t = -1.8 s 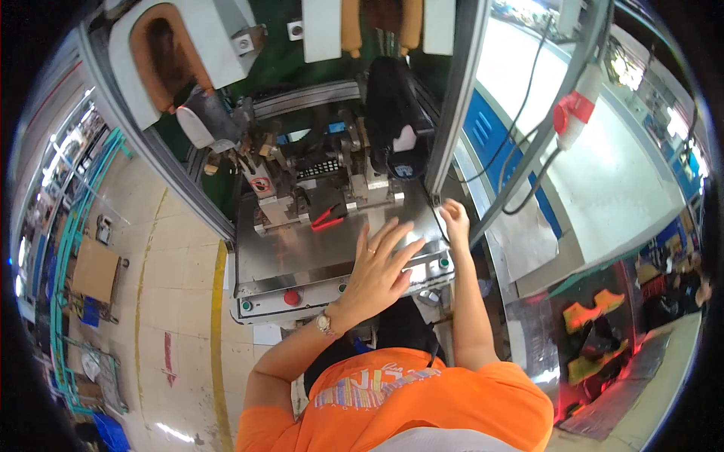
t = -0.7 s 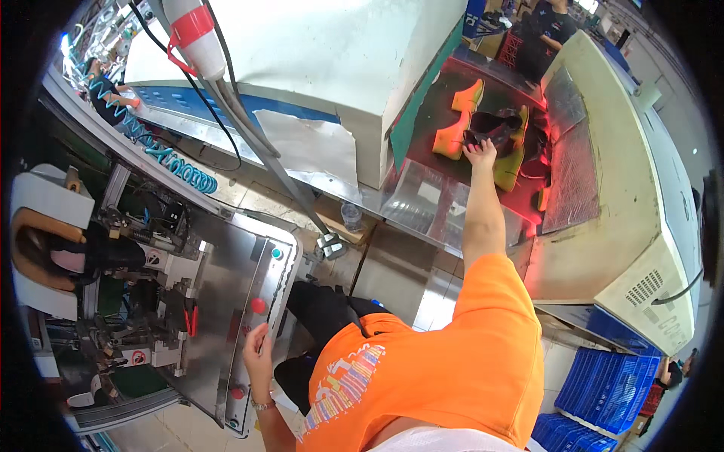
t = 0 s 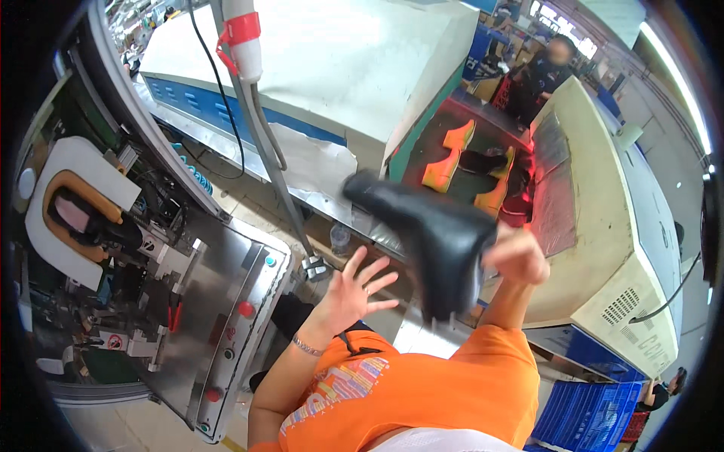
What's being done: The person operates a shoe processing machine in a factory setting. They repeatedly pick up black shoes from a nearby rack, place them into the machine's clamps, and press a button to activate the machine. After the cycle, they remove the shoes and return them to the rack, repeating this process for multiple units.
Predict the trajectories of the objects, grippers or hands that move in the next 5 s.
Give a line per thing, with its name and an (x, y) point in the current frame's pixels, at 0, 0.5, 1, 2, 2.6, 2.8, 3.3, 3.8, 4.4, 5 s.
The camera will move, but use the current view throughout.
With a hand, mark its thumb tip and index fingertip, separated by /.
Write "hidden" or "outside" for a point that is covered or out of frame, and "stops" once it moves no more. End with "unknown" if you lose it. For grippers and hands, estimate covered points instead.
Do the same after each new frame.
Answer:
black boot upper: (432, 237) (105, 417) outside (64, 353) (62, 363) hidden (59, 370) (51, 356) (52, 351) (52, 347)
left hand: (333, 271)/(370, 254) (231, 321)/(229, 291) (154, 408)/(146, 385) (48, 335)/(46, 328) unknown
right hand: (539, 268)/(490, 251) (274, 282)/(256, 259) (147, 360)/(142, 359) (45, 284)/(44, 286) (90, 304)/(97, 308) (110, 325)/(112, 331) (111, 330)/(111, 335) (105, 306)/(105, 314) (107, 303)/(109, 308) (111, 312)/(110, 316)

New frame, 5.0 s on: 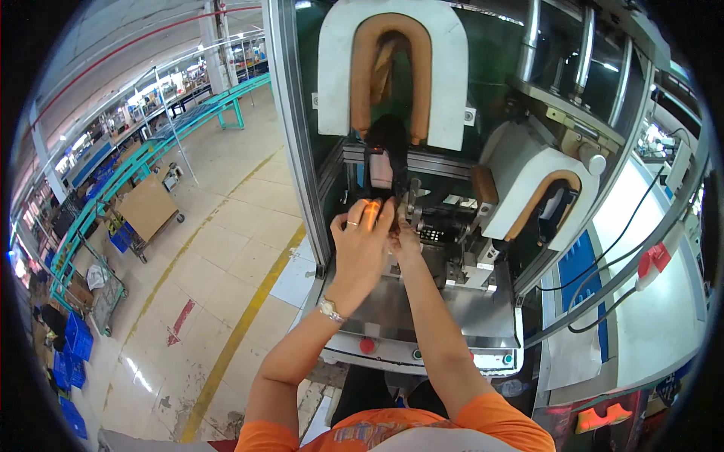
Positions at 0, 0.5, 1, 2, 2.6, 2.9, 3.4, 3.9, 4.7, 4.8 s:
black boot upper: (551, 211) (551, 211) (551, 211) (551, 211) (551, 211) (551, 211) (555, 253) (538, 371) (519, 438) (532, 448)
black boot upper: (386, 164) (387, 180) stops
left hand: (384, 236)/(390, 205) (303, 318)/(291, 306) (304, 332)/(288, 321) (383, 340)/(389, 334) (393, 342)/(399, 337) (398, 343)/(404, 338) (433, 357)/(440, 349) (498, 395)/(504, 382) (485, 357)/(479, 377) (456, 341)/(456, 359)
right hand: (399, 217)/(394, 216) (487, 303)/(491, 298) (574, 326)/(554, 292) (549, 319)/(549, 310) (591, 264)/(598, 255) (588, 261)/(602, 247) (596, 267)/(606, 264) (511, 373)/(531, 353) (534, 440)/(538, 433) outside/(545, 447)

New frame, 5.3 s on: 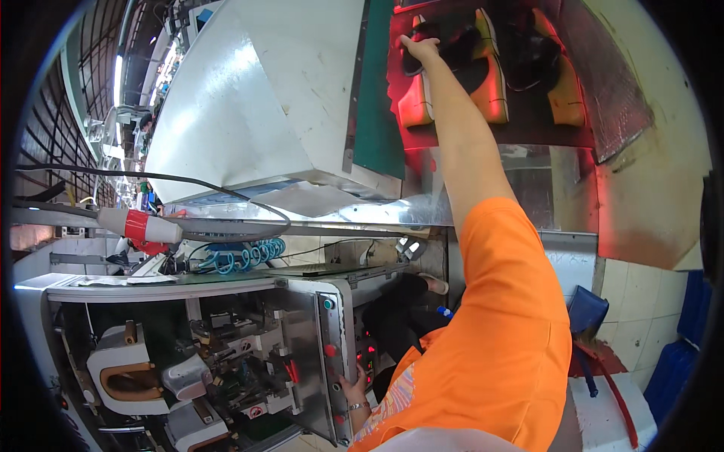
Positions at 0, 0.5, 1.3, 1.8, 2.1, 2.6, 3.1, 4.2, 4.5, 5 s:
black boot upper: (414, 56) (400, 46) (400, 46) (400, 46) (400, 46) hidden hidden hidden hidden hidden
black boot upper: (526, 56) (526, 56) (526, 56) (528, 64) (531, 62) (398, 207) (324, 316) (193, 367) (204, 353) (184, 366)
left hand: (338, 375)/(347, 367) (339, 376)/(349, 370) (349, 369)/(356, 362) (348, 374)/(356, 367) (344, 375)/(353, 369) (330, 325)/(353, 307) (283, 346)/(297, 334) (178, 395)/(174, 388) (189, 378)/(191, 375) (223, 397)/(196, 400)
right hand: (403, 40)/(420, 41) (452, 116)/(456, 105) (531, 152)/(536, 141) (549, 70)/(552, 52) (537, 68)/(543, 55) (417, 227)/(419, 214) (340, 328)/(325, 329) (162, 355)/(164, 356) (170, 340)/(175, 340) (247, 348)/(245, 353)

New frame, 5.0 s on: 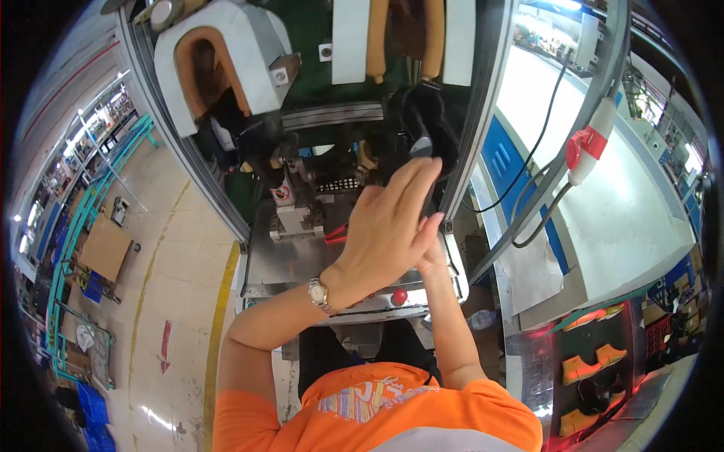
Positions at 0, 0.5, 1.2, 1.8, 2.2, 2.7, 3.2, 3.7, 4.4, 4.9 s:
black boot upper: (240, 133) (240, 133) (240, 133) (240, 133) (235, 138) (206, 184) (424, 299) (543, 373) (563, 326) (560, 333)
black boot upper: (425, 136) (409, 138) (412, 143) (404, 122) stops
left hand: (425, 221)/(430, 180) (411, 227)/(424, 192) (406, 236)/(420, 204) (227, 181)/(224, 166) (210, 128)/(203, 113) (185, 120)/(185, 109) (493, 232)/(492, 216) (568, 309)/(589, 289) (570, 309)/(601, 283) (568, 309)/(599, 284)
right hand: (426, 218)/(407, 206) (408, 197)/(398, 193) (408, 186)/(398, 181) (453, 262)/(467, 250) (456, 287)/(474, 269) (410, 277)/(408, 264) (420, 319)/(450, 277) (556, 376)/(560, 372) (589, 314)/(591, 321) (566, 332)/(574, 329)

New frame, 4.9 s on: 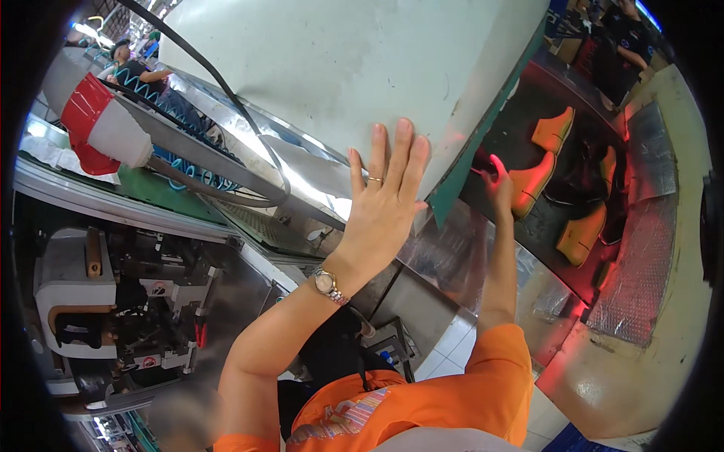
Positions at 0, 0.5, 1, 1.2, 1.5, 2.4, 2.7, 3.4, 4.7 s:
left hand: (417, 207)/(421, 140) (418, 206)/(422, 141) (433, 206)/(436, 138) (415, 268)/(419, 226) (274, 331)/(277, 326) (250, 367)/(248, 366) (258, 365)/(255, 365) (256, 365)/(256, 366) (242, 372)/(241, 369)
right hand: (485, 172)/(492, 158) (466, 134)/(468, 125) (453, 252)/(453, 250) (373, 293)/(373, 287) (348, 239)/(345, 233) (301, 254)/(304, 247) (301, 255)/(303, 247) (301, 258)/(303, 251) (344, 298)/(342, 293)

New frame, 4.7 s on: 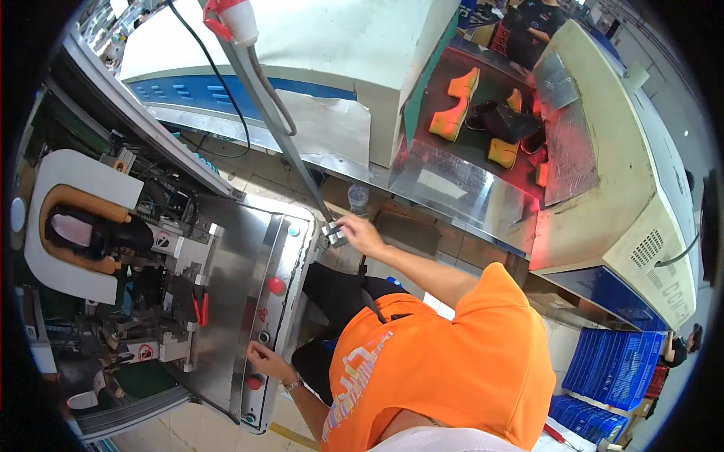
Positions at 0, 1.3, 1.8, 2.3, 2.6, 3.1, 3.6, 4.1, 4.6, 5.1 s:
black boot upper: (506, 122) (502, 125) (363, 168) (242, 367) (235, 413) outside hidden hidden outside (100, 406)
left hand: (255, 343)/(252, 342) (260, 411)/(261, 404) (267, 330)/(278, 317) (232, 337)/(248, 324) (221, 354)/(237, 337) (253, 399)/(249, 381) outside/(248, 449) outside (157, 438)/(148, 427) (84, 392)/(80, 386)
right hand: (346, 225)/(343, 221) (489, 116)/(489, 116) (387, 199)/(395, 192) (312, 322)/(305, 315) (309, 353)/(297, 351) (244, 386)/(225, 388) (258, 440)/(249, 429) (215, 412)/(206, 398) (138, 378)/(134, 372) (72, 345)/(67, 342)

